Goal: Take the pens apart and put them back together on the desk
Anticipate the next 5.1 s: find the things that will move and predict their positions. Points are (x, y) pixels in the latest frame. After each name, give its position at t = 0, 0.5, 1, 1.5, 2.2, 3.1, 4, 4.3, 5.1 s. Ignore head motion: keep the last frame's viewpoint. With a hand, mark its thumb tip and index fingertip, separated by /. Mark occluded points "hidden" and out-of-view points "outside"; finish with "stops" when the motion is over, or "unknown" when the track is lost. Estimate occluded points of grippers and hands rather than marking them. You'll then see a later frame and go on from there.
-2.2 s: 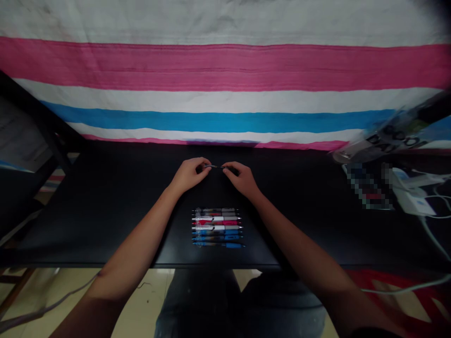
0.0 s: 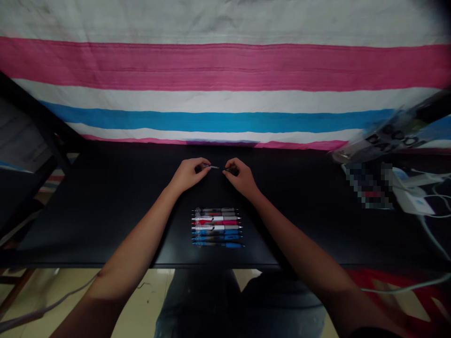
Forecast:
dark pen with grey grip: (212, 168) (213, 169) (214, 171) (215, 171) (215, 169) (215, 168) (215, 167) (215, 168) (206, 158)
left hand: (209, 169)/(211, 166) (210, 170)/(212, 168) (212, 173)/(215, 170) (212, 175)/(215, 172) (213, 172)/(214, 170) (212, 171)/(213, 169) (213, 170)/(213, 168) (214, 171)/(214, 169) (183, 140)/(201, 153)
right hand: (224, 172)/(227, 169) (224, 172)/(223, 169) (222, 173)/(217, 167) (221, 174)/(221, 171) (221, 168)/(222, 173) (223, 166)/(225, 170) (223, 169)/(224, 167) (225, 165)/(228, 176) (223, 165)/(224, 171)

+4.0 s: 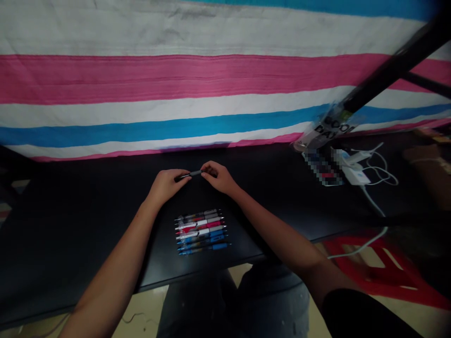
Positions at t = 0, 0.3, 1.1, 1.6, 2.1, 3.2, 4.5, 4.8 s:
dark pen with grey grip: (192, 174) (193, 175) (181, 166) (177, 171) (173, 170) (171, 171) (174, 169) (176, 170)
left hand: (191, 177)/(191, 174) (192, 178)/(192, 175) (154, 152)/(175, 162) (150, 162)/(160, 171) (147, 163)/(158, 171) (145, 162)/(156, 171) (147, 161)/(160, 170) (152, 162)/(162, 170)
right hand: (201, 174)/(202, 172) (202, 170)/(206, 180) (200, 171)/(202, 176) (199, 177)/(200, 174) (207, 170)/(206, 171) (306, 161)/(318, 152) (195, 172)/(193, 172) (196, 177)/(194, 173)

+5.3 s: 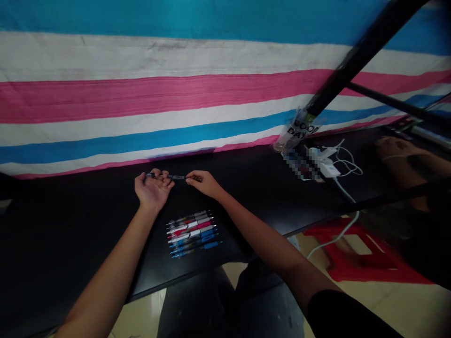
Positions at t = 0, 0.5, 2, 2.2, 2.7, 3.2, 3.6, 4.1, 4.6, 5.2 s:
dark pen with grey grip: (167, 177) (169, 175) (184, 174) (180, 175) (183, 174) (184, 174) (184, 174) (185, 173) (187, 173) (172, 173)
left hand: (144, 170)/(155, 177) (143, 169)/(157, 176) (171, 172)/(170, 173) (170, 173)/(168, 175) (175, 178)/(171, 178) (174, 178)/(171, 178) (174, 177)/(171, 178) (170, 176)/(171, 174) (171, 175)/(172, 174) (156, 166)/(170, 169)
right hand: (186, 181)/(185, 180) (187, 179)/(186, 179) (203, 174)/(201, 173) (239, 168)/(237, 167) (295, 172)/(311, 167) (295, 172)/(306, 170) (295, 172)/(303, 171) (293, 172)/(312, 162) (207, 173)/(205, 167) (186, 178)/(183, 177)

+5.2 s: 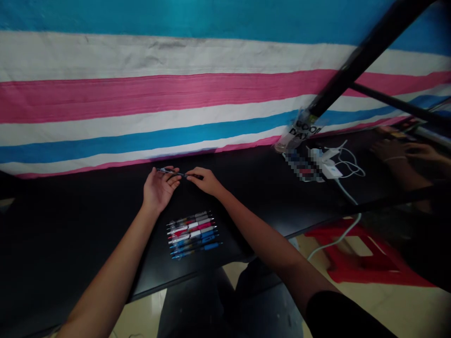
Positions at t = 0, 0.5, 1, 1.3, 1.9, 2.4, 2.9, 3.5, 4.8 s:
dark pen with grey grip: (173, 173) (172, 172) (173, 171) (177, 169) (184, 174) stops
black click pen: (189, 218) (189, 218) (189, 218) (189, 218) (189, 218) (189, 218) (188, 218) (187, 182) (186, 183)
left hand: (157, 166)/(171, 169) (149, 166)/(163, 169) (152, 166)/(165, 169) (156, 165)/(167, 168) (169, 176)/(169, 174) (172, 178)/(171, 173) (171, 178)/(172, 173) (186, 185)/(188, 180) (185, 186)/(185, 183)
right hand: (187, 178)/(184, 177) (188, 175)/(186, 175) (190, 173)/(188, 172) (194, 169)/(191, 168) (199, 172)/(196, 173) (198, 178)/(196, 175) (200, 215)/(198, 215) (191, 175)/(198, 186) (189, 179)/(195, 185)

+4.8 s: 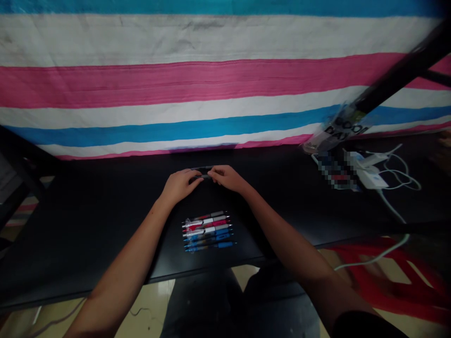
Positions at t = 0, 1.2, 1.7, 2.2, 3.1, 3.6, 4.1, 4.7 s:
right hand: (207, 173)/(212, 180) (209, 175)/(210, 171) (225, 154)/(228, 157) (213, 167)/(213, 165) stops

